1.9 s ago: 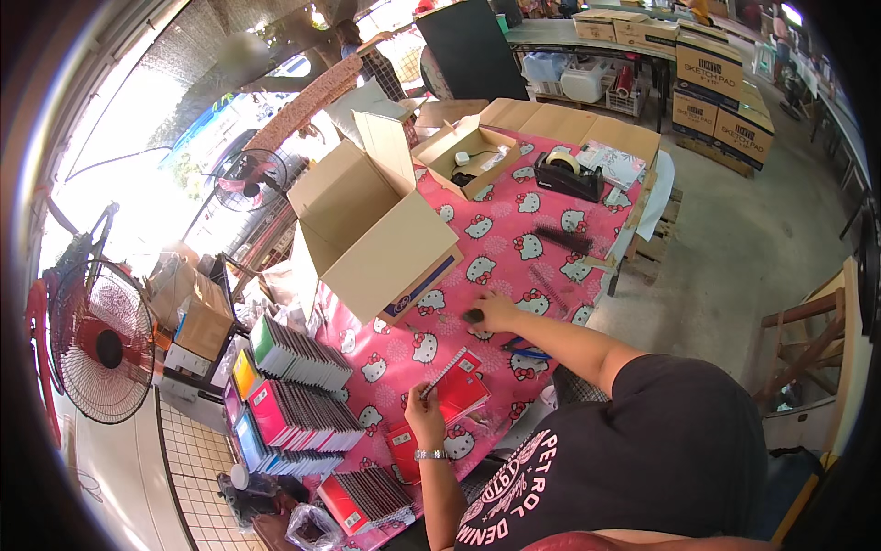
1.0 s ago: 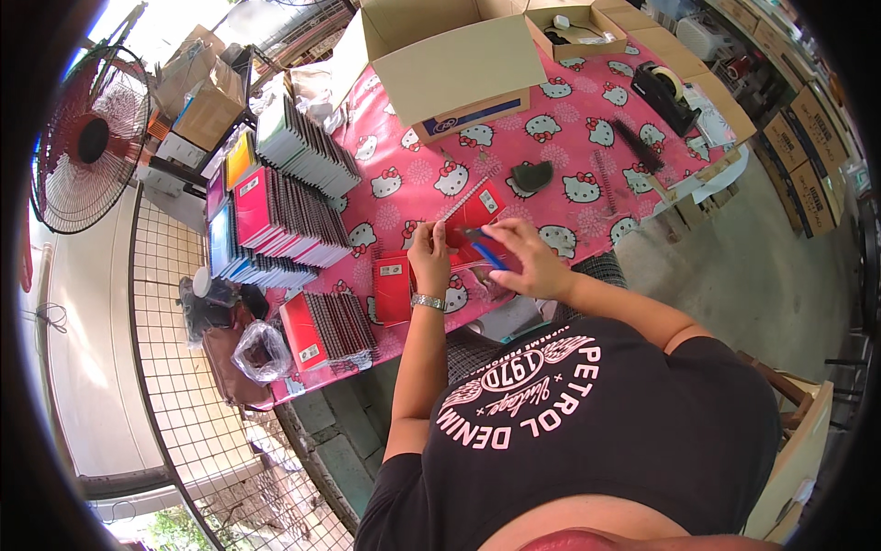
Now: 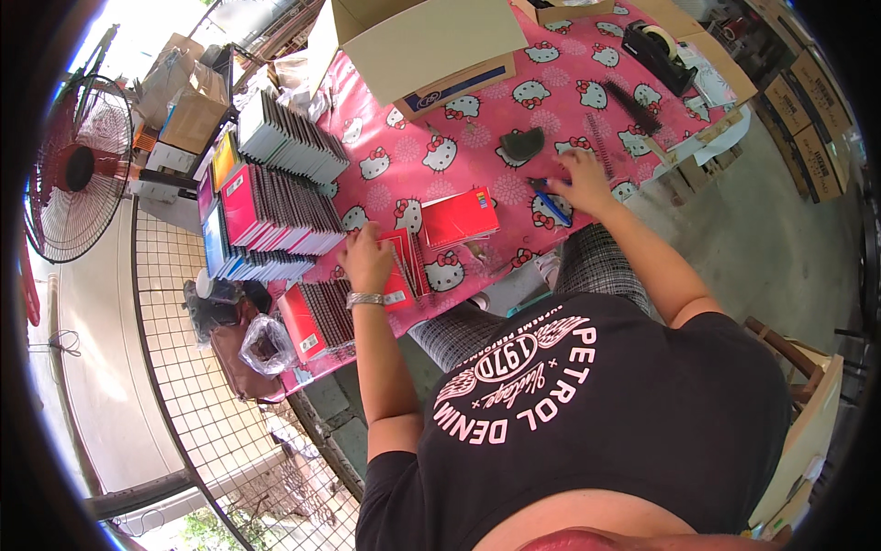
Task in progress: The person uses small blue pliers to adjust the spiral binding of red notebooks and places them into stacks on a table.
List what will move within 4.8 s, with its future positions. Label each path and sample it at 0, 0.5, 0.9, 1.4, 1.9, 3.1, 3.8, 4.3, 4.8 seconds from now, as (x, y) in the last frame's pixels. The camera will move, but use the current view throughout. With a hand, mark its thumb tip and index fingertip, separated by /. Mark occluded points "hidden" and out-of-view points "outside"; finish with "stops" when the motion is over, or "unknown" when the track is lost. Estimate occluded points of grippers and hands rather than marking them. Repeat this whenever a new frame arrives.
dark green rubber pad: (523, 143) (523, 143) (523, 143) (523, 143) (523, 143) (516, 146) (503, 191) (488, 195) (470, 193)
red notebook: (458, 218) (464, 207) (473, 198) (468, 206) (468, 201) (470, 201) (486, 207) (482, 207) (475, 209)
black spiral coil: (599, 142) (592, 137) (517, 205) (518, 196) (496, 196) (506, 195) (510, 211) (496, 208) (479, 203)
left hand: (383, 240)/(379, 233) (471, 243)/(474, 233) (468, 216)/(468, 204) (457, 217)/(458, 201) (469, 207)/(467, 193) (478, 216)/(472, 202) (487, 221)/(473, 203) (484, 216)/(468, 196) (458, 215)/(447, 200)
right hand: (555, 180)/(560, 150) (577, 139)/(573, 121) (512, 217)/(511, 201) (516, 206)/(511, 192) (496, 193)/(486, 186) (506, 151)/(511, 121) (516, 198)/(487, 193) (504, 197)/(479, 190) (482, 194)/(463, 190)

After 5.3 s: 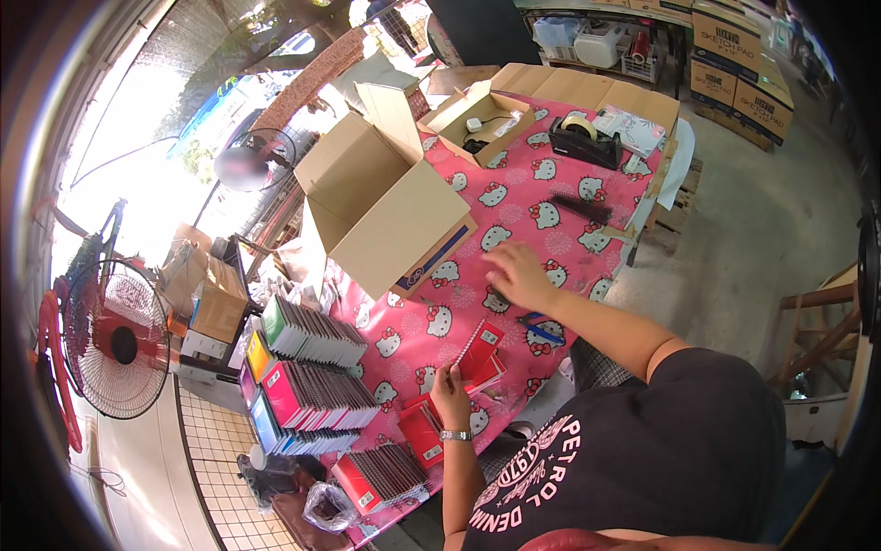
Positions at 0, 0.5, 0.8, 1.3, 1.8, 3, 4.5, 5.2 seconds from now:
blue-handled pliers: (540, 328) (540, 328) (540, 328) (501, 341) (448, 388) (538, 331) stops
dark green rubber pad: (498, 289) (517, 282) stops
red notebook: (475, 351) (475, 372) (473, 348) (472, 348) (471, 349) (411, 448) hidden hidden
red notebook: (486, 372) (486, 372) (486, 372) (486, 372) (486, 372) (486, 372) (468, 368) (468, 366)
black spiral coil: hidden hidden hidden hidden hidden (575, 197) (483, 354) (488, 349)
left hand: (455, 366)/(454, 366) (468, 367)/(458, 362) (454, 369)/(449, 368) (451, 367)/(451, 363) (454, 375)/(441, 358) (421, 425)/(407, 421) (473, 362)/(467, 353) (476, 361)/(469, 353)
right hand: (490, 283)/(485, 259) (486, 370)/(480, 361) (507, 310)/(506, 285) (512, 362)/(507, 316) (487, 395)/(465, 363) (574, 212)/(581, 205) (489, 356)/(477, 350) (477, 333)/(472, 318)

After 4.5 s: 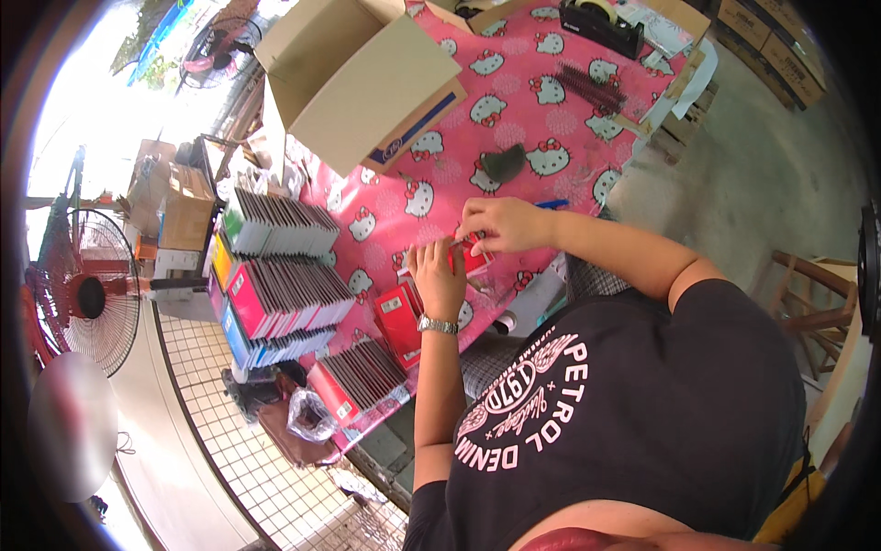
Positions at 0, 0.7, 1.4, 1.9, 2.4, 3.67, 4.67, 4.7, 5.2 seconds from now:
blue-handled pliers: (551, 205) (551, 205) (551, 205) (551, 205) (551, 205) (530, 229) (449, 282) (448, 282) (476, 260)
dark green rubber pad: (502, 164) (502, 164) (468, 227) (468, 229) (448, 224) (503, 169) stops
red notebook: (452, 259) (451, 257) (456, 260) (453, 260) (447, 259) (436, 233) (434, 238) (434, 237) (397, 289)
black spiral coil: (468, 241) (473, 235) (483, 239) (469, 241) (453, 243) (431, 224) (435, 226) (435, 225) (404, 271)
left hand: (456, 249)/(449, 238) (460, 247)/(451, 239) (472, 253)/(453, 241) (471, 254)/(448, 242) (442, 256)/(427, 246) (419, 253)/(419, 248) (432, 260)/(424, 252) (433, 260)/(423, 250) (388, 295)/(382, 285)
right hand: (475, 243)/(462, 235) (461, 215)/(455, 198) (483, 226)/(462, 228) (486, 226)/(463, 229) (463, 226)/(444, 228) (546, 246)/(535, 217) (484, 286)/(459, 245) (478, 288)/(451, 251) (492, 271)/(470, 240)

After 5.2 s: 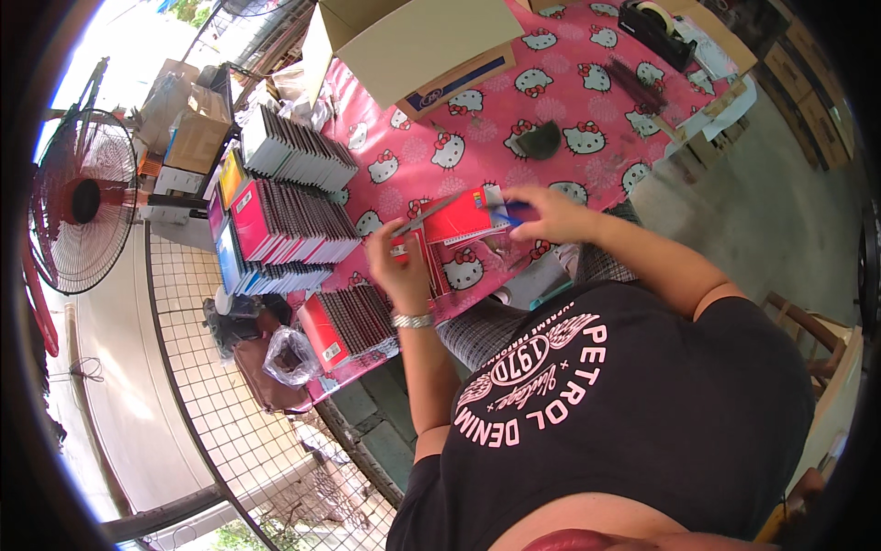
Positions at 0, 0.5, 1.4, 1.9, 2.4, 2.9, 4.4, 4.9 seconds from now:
blue-handled pliers: (507, 214) (577, 184) stops
dark green rubber pad: (538, 139) (538, 139) (538, 139) (538, 139) (538, 139) (538, 139) (484, 180) (478, 178)
red notebook: (461, 216) (475, 206) (490, 200) (485, 204) (503, 205) (518, 198) (499, 202) (482, 204)
black spiral coil: hidden (628, 77) (501, 190) (499, 191) hidden hidden (495, 204) (483, 201)
left hand: (404, 236)/(401, 223) (475, 234)/(473, 214) (486, 199)/(475, 196) (485, 198)/(474, 197) (471, 204)/(462, 196) (464, 209)/(462, 201) (478, 216)/(461, 201) (457, 214)/(445, 202)
right hand: (515, 231)/(499, 198) (619, 91)/(627, 81) (506, 193)/(496, 184) (504, 191)/(496, 186) (482, 209)/(477, 191) (481, 182)/(479, 154) (491, 197)/(476, 191) (477, 182)/(457, 185)

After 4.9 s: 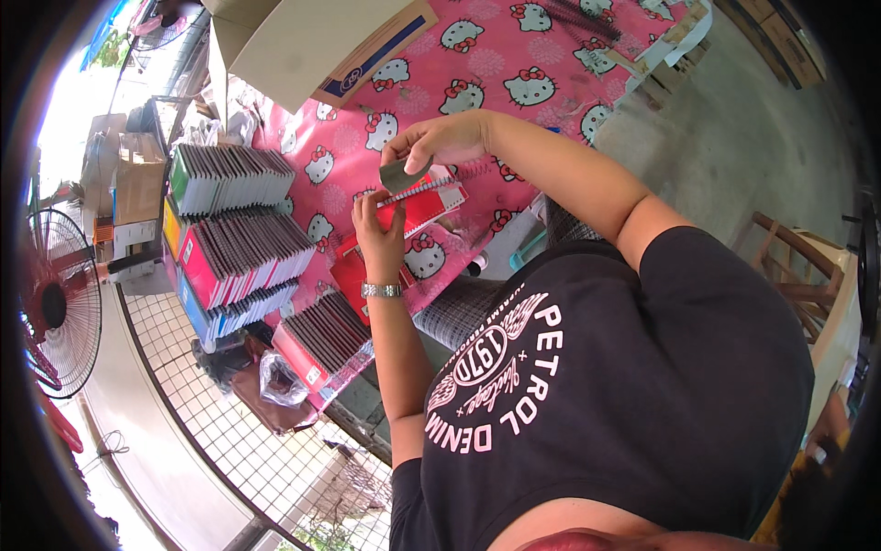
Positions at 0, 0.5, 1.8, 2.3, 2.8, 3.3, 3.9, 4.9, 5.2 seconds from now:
blue-handled pliers: (527, 143) (527, 143) (421, 228) (434, 238) (507, 162) stops
dark green rubber pad: (403, 172) (442, 108) (471, 101) stops
red notebook: (413, 202) (415, 189) (408, 170) (396, 182) (346, 315) hidden hidden hidden hidden
red notebook: hidden hidden hidden (417, 200) (417, 200) (419, 190) (429, 184) (434, 190) (434, 190)
black spiral coil: (424, 186) (405, 177) (393, 172) (385, 179) hidden hidden hidden hidden hidden
left hand: (401, 203)/(385, 194) (386, 201)/(380, 196) (389, 204)/(386, 208) (388, 223)/(382, 218) (359, 305)/(346, 305) (435, 219)/(423, 200) (405, 202)/(403, 185) (447, 182)/(431, 176) (446, 181)/(431, 176)
right hand: (408, 172)/(389, 178) (441, 128)/(436, 101) (437, 238)/(413, 206) (423, 239)/(412, 232) (517, 169)/(508, 148) (541, 33)/(542, 21) (560, 22)/(563, 10) (460, 170)/(448, 164) (460, 170)/(444, 168)

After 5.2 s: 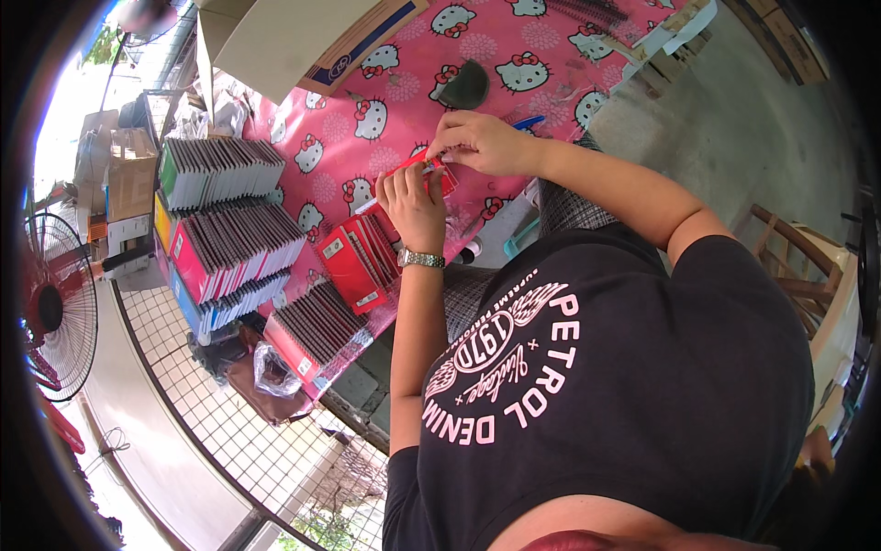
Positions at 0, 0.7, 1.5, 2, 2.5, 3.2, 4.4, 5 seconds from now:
blue-handled pliers: (527, 124) (527, 124) (527, 124) (527, 124) (527, 124) (527, 124) (443, 211) (415, 218)
dark green rubber pad: (463, 85) (463, 85) (436, 143) (425, 146) (387, 166) (370, 157) (459, 98) (459, 98)
red notebook: (414, 182) (409, 187) (417, 182) (405, 184) (398, 185) stops
black spiral coil: (443, 157) (444, 170) (453, 168) (419, 176) (411, 180) (406, 176) (397, 159) (401, 157)
left hand: (436, 168)/(421, 163) (434, 182)/(420, 167) (431, 184)/(411, 174) (399, 198)/(383, 188) (400, 198)/(384, 190) (394, 195)/(378, 189) (382, 189)/(378, 186) (386, 201)/(378, 193)
right hand: (449, 158)/(433, 155) (441, 184)/(423, 156) (446, 138)/(427, 149) (436, 162)/(420, 158) (402, 163)/(384, 166) (389, 156)/(389, 152) (464, 223)/(439, 185) (431, 230)/(411, 193)

